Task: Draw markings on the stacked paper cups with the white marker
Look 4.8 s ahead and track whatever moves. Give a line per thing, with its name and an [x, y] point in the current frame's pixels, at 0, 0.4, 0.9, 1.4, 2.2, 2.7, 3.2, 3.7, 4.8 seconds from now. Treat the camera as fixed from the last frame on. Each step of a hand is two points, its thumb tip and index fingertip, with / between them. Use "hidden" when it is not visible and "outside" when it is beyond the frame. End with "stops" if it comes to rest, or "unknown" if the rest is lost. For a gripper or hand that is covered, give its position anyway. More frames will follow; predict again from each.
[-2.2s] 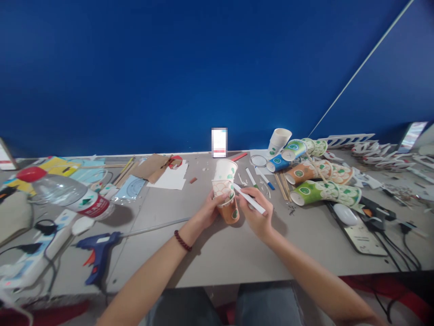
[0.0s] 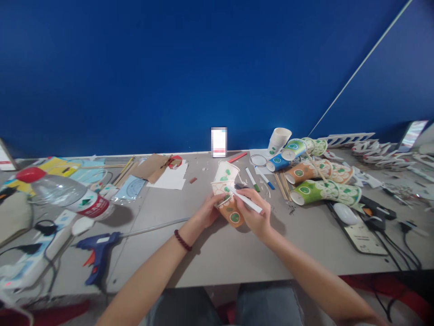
left hand: [228, 192]/[231, 190] [228, 193]/[232, 190] [227, 193]/[231, 188] [227, 193]/[231, 189] [222, 189]/[231, 186] [224, 191]/[229, 189] [225, 190]/[226, 186] stops
right hand: [238, 197]/[236, 195] [239, 196]/[238, 193] [241, 195]/[240, 193] [241, 195]/[242, 193] [246, 197]/[247, 192] [246, 198]/[247, 196] [243, 199]/[241, 196] [240, 198]/[238, 195] [241, 196]/[239, 192]

